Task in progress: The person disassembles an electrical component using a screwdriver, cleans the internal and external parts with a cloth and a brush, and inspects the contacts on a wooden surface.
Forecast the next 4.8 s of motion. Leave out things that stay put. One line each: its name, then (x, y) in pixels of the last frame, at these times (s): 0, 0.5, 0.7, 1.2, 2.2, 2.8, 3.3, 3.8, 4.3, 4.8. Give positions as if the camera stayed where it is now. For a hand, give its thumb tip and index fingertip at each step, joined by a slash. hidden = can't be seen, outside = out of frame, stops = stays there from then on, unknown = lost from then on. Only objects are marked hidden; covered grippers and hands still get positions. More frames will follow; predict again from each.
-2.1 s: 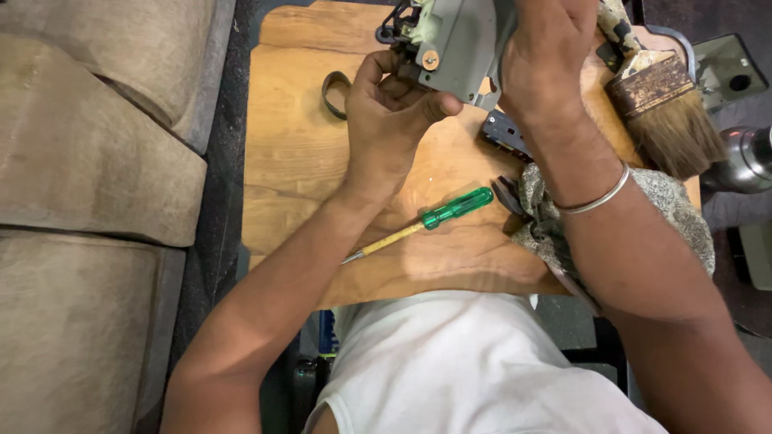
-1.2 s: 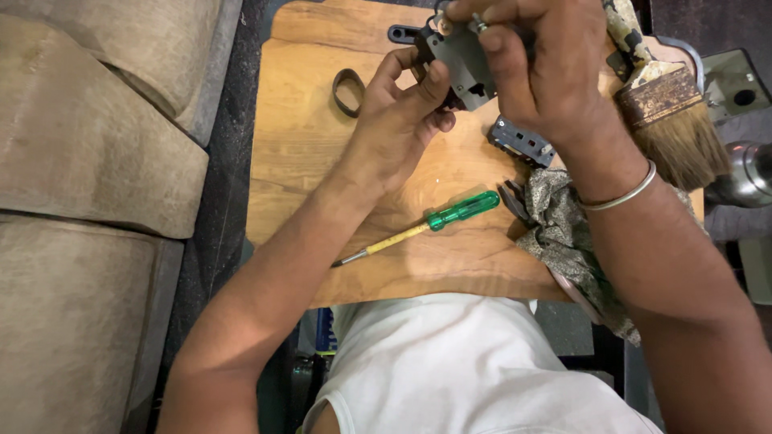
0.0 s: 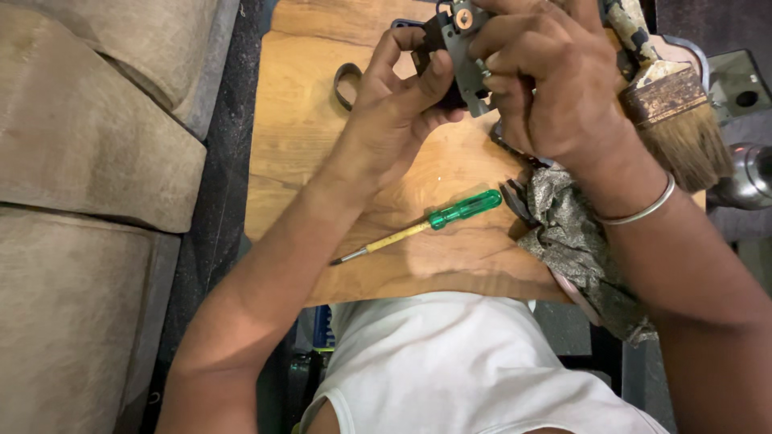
black electrical contactor with grey metal plate: (468, 58) (472, 55) (466, 63) (462, 72) (456, 72) (449, 69) (452, 68) (442, 53) (428, 52) (417, 49)
small silver screw: (482, 68) (498, 86) (475, 110) (464, 114) (465, 116) (482, 70) (502, 45) (457, 106) (453, 103) hidden
left hand: (438, 62)/(435, 43) (439, 58)/(436, 42) (416, 33)/(428, 45) (431, 29)/(450, 38) (430, 25)/(425, 53) (415, 22)/(416, 49) (448, 56)/(417, 42) (443, 54)/(396, 42) (451, 61)/(391, 44) (439, 50)/(381, 47)
right hand: (497, 58)/(505, 54) (495, 73)/(520, 79) (478, 88)/(496, 101) (464, 96)/(484, 102) (459, 96)/(484, 102) (491, 80)/(493, 56) (529, 61)/(530, 39) (464, 109)/(471, 102) (459, 105)/(473, 101) (458, 93)/(466, 77)

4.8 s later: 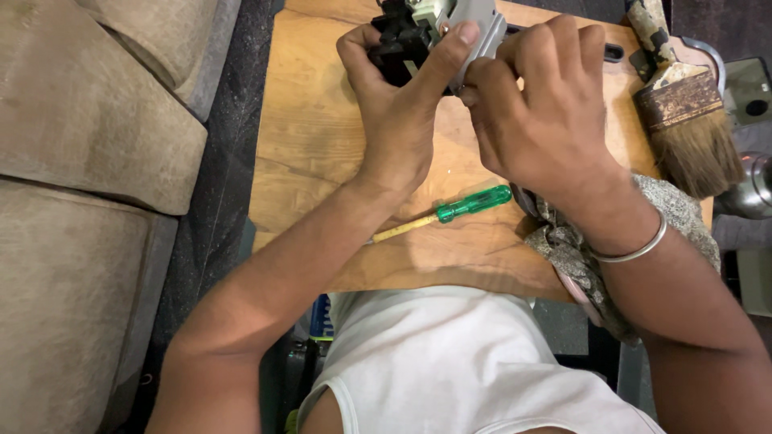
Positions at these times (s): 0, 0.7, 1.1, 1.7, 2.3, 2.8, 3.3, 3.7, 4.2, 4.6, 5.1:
black electrical contactor with grey metal plate: (434, 39) (433, 37) (435, 27) (444, 29) (445, 37) (446, 36) (450, 38) (450, 36) (451, 36) (452, 39) (441, 35)
small silver screw: hidden hidden (467, 84) hidden hidden hidden hidden hidden hidden hidden (450, 93)
left hand: (458, 40)/(396, 35) (463, 41)/(397, 37) (453, 38)/(392, 38) (467, 47)/(402, 42) (464, 51)/(401, 45) (465, 56)/(401, 45) (470, 57)/(405, 47) (468, 54)/(404, 45) (466, 59)/(404, 49) (470, 60)/(405, 49) (455, 37)/(397, 29)
right hand: (475, 86)/(485, 70) (466, 73)/(486, 77) (468, 96)/(482, 76) (467, 98)/(478, 79) (468, 113)/(488, 90) (471, 109)/(488, 94) (470, 111)/(482, 93) (463, 114)/(490, 102) (465, 111)/(493, 102) (462, 111)/(485, 106) (499, 224)/(494, 185)

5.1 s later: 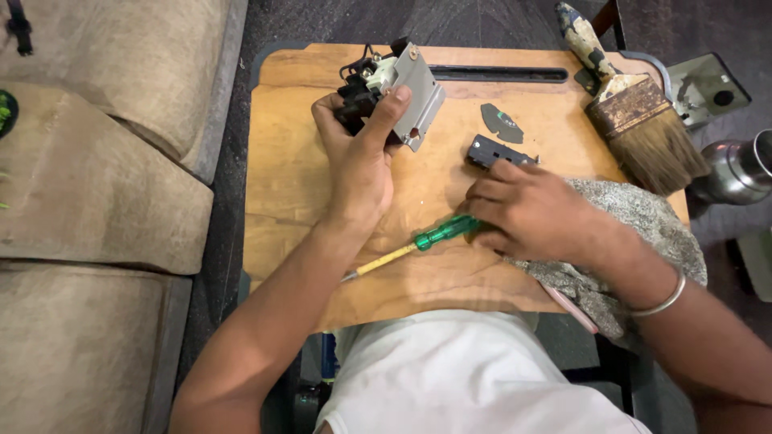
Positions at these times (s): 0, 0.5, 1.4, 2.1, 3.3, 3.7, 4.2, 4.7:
black electrical contactor with grey metal plate: (388, 94) (373, 85) (370, 81) (363, 78) (369, 85) stops
green-handled screwdriver: (414, 246) (503, 151) (535, 112) (520, 125) (528, 125) (530, 122) (524, 119) (520, 128)
small silver screw: (405, 139) (396, 125) (408, 126) (400, 123) stops
left hand: (397, 96)/(353, 94) (390, 104)/(340, 91) stops
right hand: (474, 245)/(463, 210) (559, 147)/(554, 131) (616, 106)/(617, 92) (609, 100)/(583, 129) (615, 120)/(600, 123) (626, 115)/(605, 101) (612, 128)/(602, 113) (601, 123)/(593, 125)

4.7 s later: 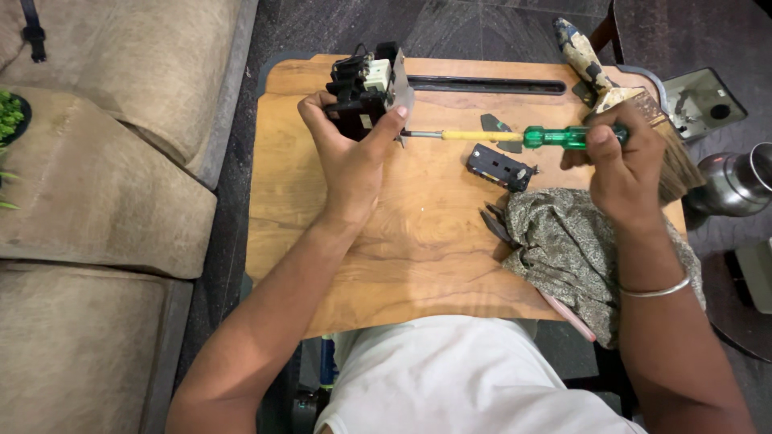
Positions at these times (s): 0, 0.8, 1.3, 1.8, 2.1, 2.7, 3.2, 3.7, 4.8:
black electrical contactor with grey metal plate: (368, 94) (369, 94) (366, 95) (364, 93) (364, 97) (371, 95) (369, 96) (339, 83) (415, 126)
green-handled screwdriver: (519, 136) (520, 137) (516, 137) (511, 139) (507, 148) (509, 157) (499, 174) (433, 210) (414, 216)
small silver screw: (402, 134) (402, 134) (400, 136) (396, 133) (395, 141) hidden hidden hidden (399, 158)
left hand: (400, 111)/(345, 99) (400, 115)/(346, 100) (397, 114)/(343, 99) (395, 113)/(340, 96) (393, 117)/(340, 97) (401, 120)/(344, 95) (396, 123)/(342, 96) (372, 107)/(313, 84) (399, 129)/(382, 111)
right hand: (597, 133)/(589, 135) (583, 148)/(588, 142) (601, 137)/(587, 121) (575, 149)/(574, 138) (571, 139)/(567, 156) (509, 169)/(530, 148) (505, 185)/(513, 165) (440, 227)/(453, 212) (532, 181)/(529, 166)

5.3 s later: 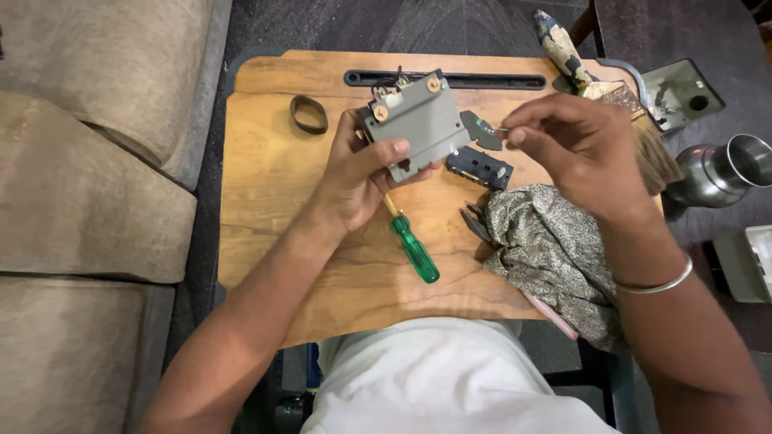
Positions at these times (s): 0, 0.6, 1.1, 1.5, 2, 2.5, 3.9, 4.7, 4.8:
small silver screw: (501, 130) (456, 125) hidden hidden hidden hidden hidden (462, 117) (461, 116)
left hand: (400, 144)/(403, 115) (404, 147)/(379, 110) (415, 146)/(376, 103) (422, 152)/(376, 112) (426, 156)/(381, 119) (422, 151)/(383, 117) (424, 152)/(377, 118) (432, 162)/(377, 123) (434, 165)/(377, 122)
right hand: (513, 134)/(509, 126) (464, 127)/(466, 121) (462, 113)/(472, 111) (456, 111)/(469, 112) (458, 110)/(477, 130) (453, 112)/(479, 117) (454, 122)/(469, 113) (465, 117)/(472, 114) (464, 116)/(473, 115)

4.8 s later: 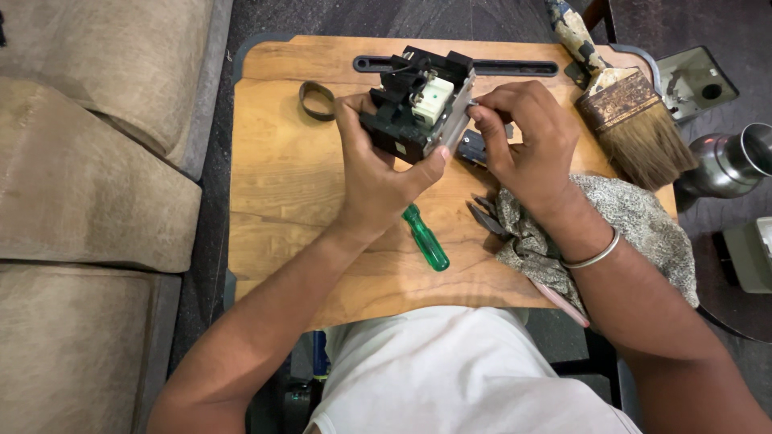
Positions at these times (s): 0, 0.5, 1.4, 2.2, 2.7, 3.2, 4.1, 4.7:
black electrical contactor with grey metal plate: (421, 106) (434, 108) (432, 119) stops
left hand: (443, 154)/(386, 110) (454, 165)/(395, 100) (437, 138)/(400, 114) (436, 139)/(392, 109) (437, 142)/(394, 110) stops
right hand: (475, 105)/(484, 104) (487, 101)/(491, 116) (493, 89)/(488, 109) (479, 110)/(488, 99) (474, 102)/(497, 122) (477, 109)/(497, 124) (476, 109)/(497, 124) (479, 117)/(492, 119)

